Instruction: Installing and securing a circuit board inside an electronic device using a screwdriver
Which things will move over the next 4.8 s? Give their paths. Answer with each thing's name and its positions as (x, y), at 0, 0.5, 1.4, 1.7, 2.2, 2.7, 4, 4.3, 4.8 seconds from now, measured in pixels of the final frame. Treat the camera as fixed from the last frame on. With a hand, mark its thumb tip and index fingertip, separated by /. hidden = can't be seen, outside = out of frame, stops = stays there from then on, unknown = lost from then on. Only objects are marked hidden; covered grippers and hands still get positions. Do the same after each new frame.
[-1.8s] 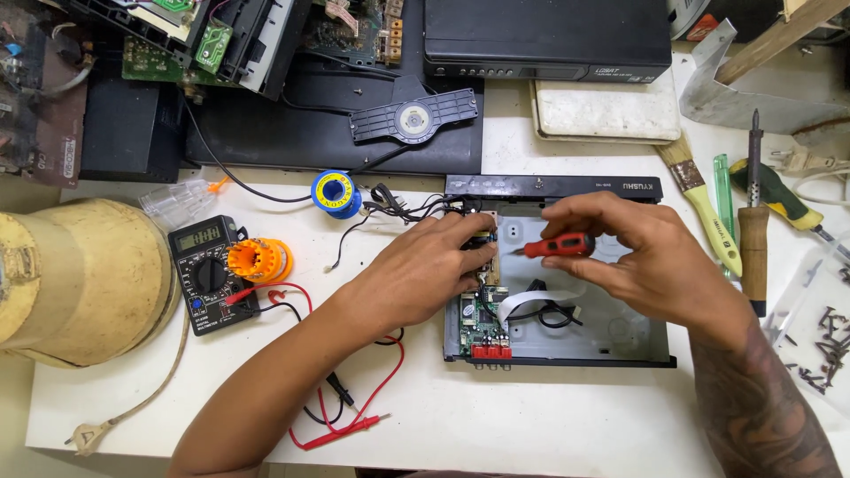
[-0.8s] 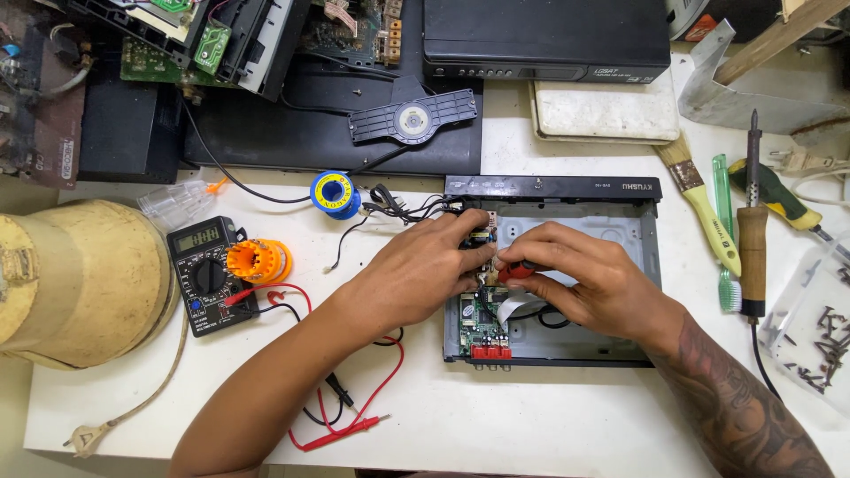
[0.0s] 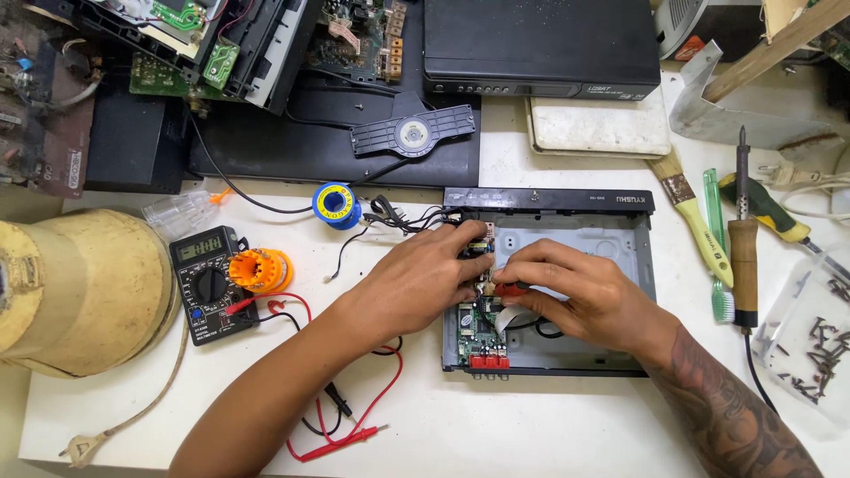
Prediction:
left hand: (468, 293)/(489, 264) (470, 294)/(490, 262) (467, 295)/(484, 267) (468, 295)/(488, 264) (467, 279)/(489, 265) (463, 269)/(489, 267) stops
right hand: (513, 292)/(499, 278) (507, 297)/(494, 278) (508, 293)/(487, 285) (512, 306)/(495, 293) (504, 308)/(497, 298) (512, 297)/(496, 292) (513, 296)/(495, 291) (513, 296)/(494, 288) (508, 300)/(500, 292)

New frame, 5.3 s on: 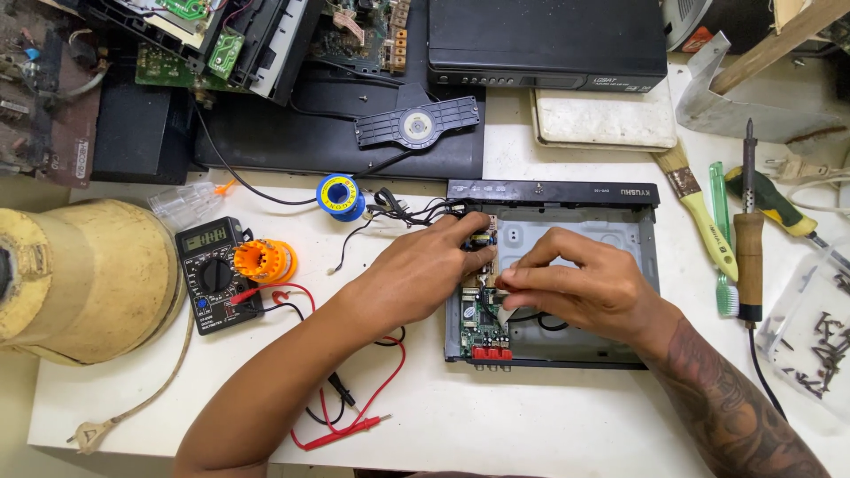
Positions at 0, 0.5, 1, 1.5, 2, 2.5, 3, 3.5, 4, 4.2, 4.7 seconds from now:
left hand: (463, 261)/(489, 259) (468, 267)/(492, 259) (442, 262)/(463, 254) (468, 283)/(494, 265) (466, 284)/(494, 267) (461, 283)/(495, 267) (461, 284)/(494, 268) (460, 286)/(493, 270) (460, 285)/(493, 269) (469, 284)/(490, 269) (465, 287)/(487, 274)
right hand: (510, 294)/(506, 282) (509, 293)/(494, 283) (519, 290)/(492, 284) (507, 302)/(485, 304) (507, 295)/(493, 287) (516, 288)/(499, 290) (515, 286)/(494, 275) (511, 296)/(494, 273) (513, 279)/(498, 270) (508, 289)/(493, 279) (510, 285)/(493, 279)

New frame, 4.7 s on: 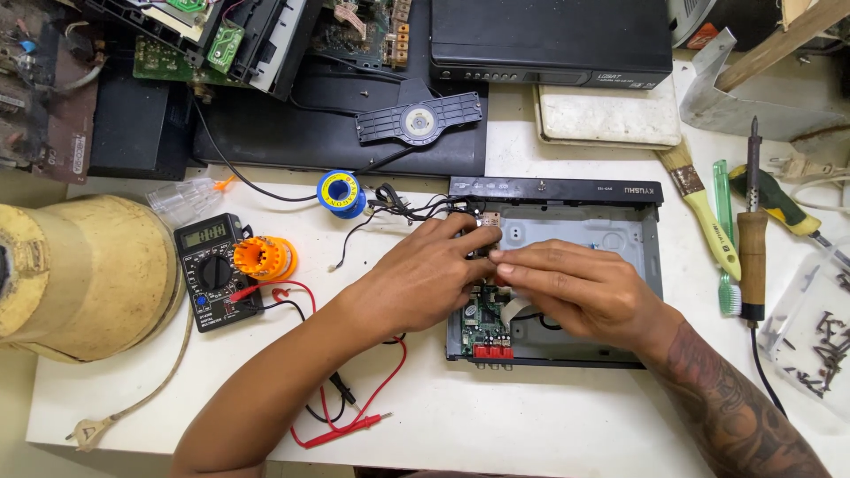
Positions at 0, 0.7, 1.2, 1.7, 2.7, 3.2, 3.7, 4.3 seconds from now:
red-handled screwdriver: (503, 279) (504, 277) (504, 278) (508, 278) (510, 277) (508, 277) (519, 264) (506, 280)
right hand: (513, 283)/(496, 277) (512, 275)/(496, 266) (512, 281)/(507, 275) (511, 276)/(507, 270) (513, 286)/(507, 269) (504, 308)/(496, 287) (519, 263)/(521, 247) (507, 305)/(497, 275)

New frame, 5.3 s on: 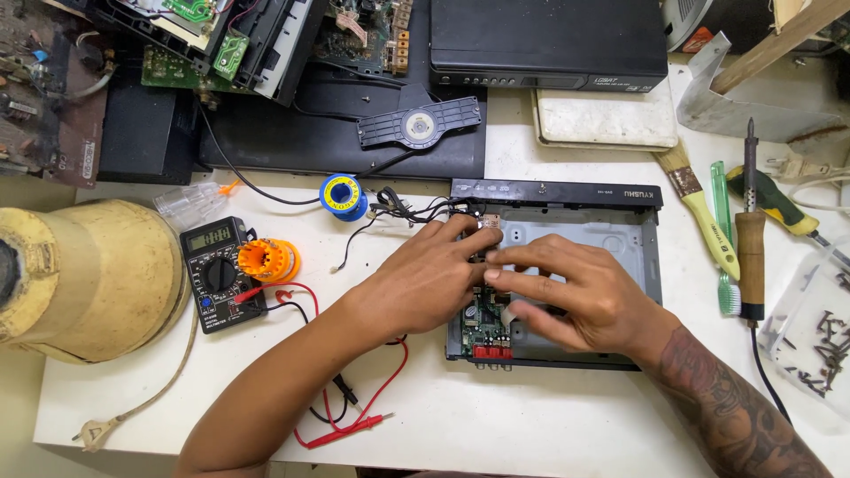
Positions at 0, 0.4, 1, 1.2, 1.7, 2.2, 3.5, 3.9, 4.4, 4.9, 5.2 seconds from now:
red-handled screwdriver: (502, 275) (502, 273) (509, 278) (511, 276) (508, 277) (507, 280) (566, 221) (565, 220) (566, 218) (553, 211) (579, 218)
black plastic disc clamp bracket with round centre: (420, 126) (420, 126) (422, 126) (420, 126) (394, 49) (465, 25) stops
small metal screw: hidden hidden hidden hidden hidden hidden hidden (401, 114) (440, 147) (486, 184) (517, 209)
left hand: (465, 284)/(485, 274) (471, 280)/(507, 258) (432, 157)/(420, 101) (425, 153)/(427, 94) (403, 82)/(398, 31) (472, 60)/(470, 13) (396, 142)/(402, 138) (396, 127)/(378, 127) (387, 127)/(376, 120) (439, 147)/(435, 139) (501, 214)/(504, 211)
right hand: (508, 305)/(485, 279) (499, 304)/(487, 284) (505, 304)/(497, 263) (506, 303)/(499, 257) (507, 303)/(497, 262) (505, 304)/(495, 266) (576, 224)/(577, 187) (574, 223)/(576, 188) (571, 216)/(574, 183) (562, 213)/(563, 187) (573, 221)/(556, 203)

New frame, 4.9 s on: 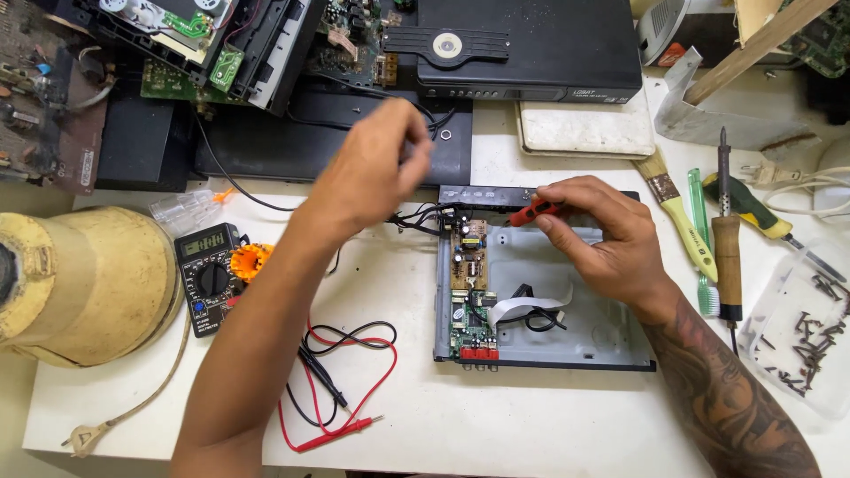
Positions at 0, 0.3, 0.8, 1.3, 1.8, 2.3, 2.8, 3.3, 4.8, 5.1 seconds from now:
red-handled screwdriver: (534, 212) (559, 219) (566, 234) hidden hidden hidden hidden hidden (495, 188) (501, 185)
small metal screw: (471, 188) (501, 212) hidden hidden hidden hidden hidden hidden hidden hidden
left hand: (425, 152)/(421, 145) (486, 217)/(489, 213) (487, 237)/(492, 225) (464, 254)/(472, 243) (463, 258)/(465, 253) stops
right hand: (542, 215)/(542, 190) (554, 222)/(537, 205) (524, 226)/(519, 219) (497, 213)/(493, 214) (495, 214)/(490, 214) (489, 213)/(492, 217) (490, 214)/(486, 219) (495, 219)/(487, 218) (482, 200)/(485, 180) (487, 196)/(490, 176)

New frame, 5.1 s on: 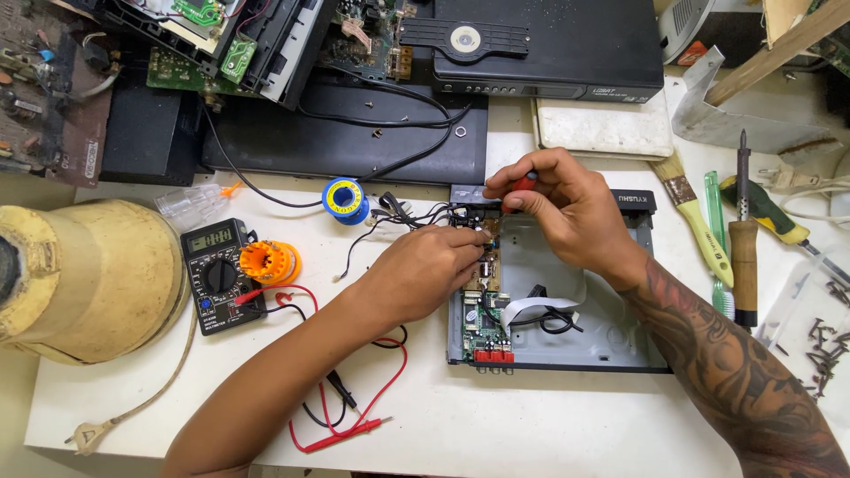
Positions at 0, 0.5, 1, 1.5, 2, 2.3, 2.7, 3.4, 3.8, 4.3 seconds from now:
red-handled screwdriver: (522, 187) (522, 187) (521, 186) (521, 186) (519, 186) (515, 190) (506, 198) (504, 199) (504, 201) (497, 196)
right hand: (507, 198)/(510, 177) (509, 193)/(515, 175) (506, 196)/(510, 178) (506, 196)/(509, 178) (503, 198)/(506, 179) (500, 202)/(506, 181) (490, 212)/(483, 183) (494, 209)/(490, 190) (495, 211)/(493, 193) (495, 212)/(483, 176)

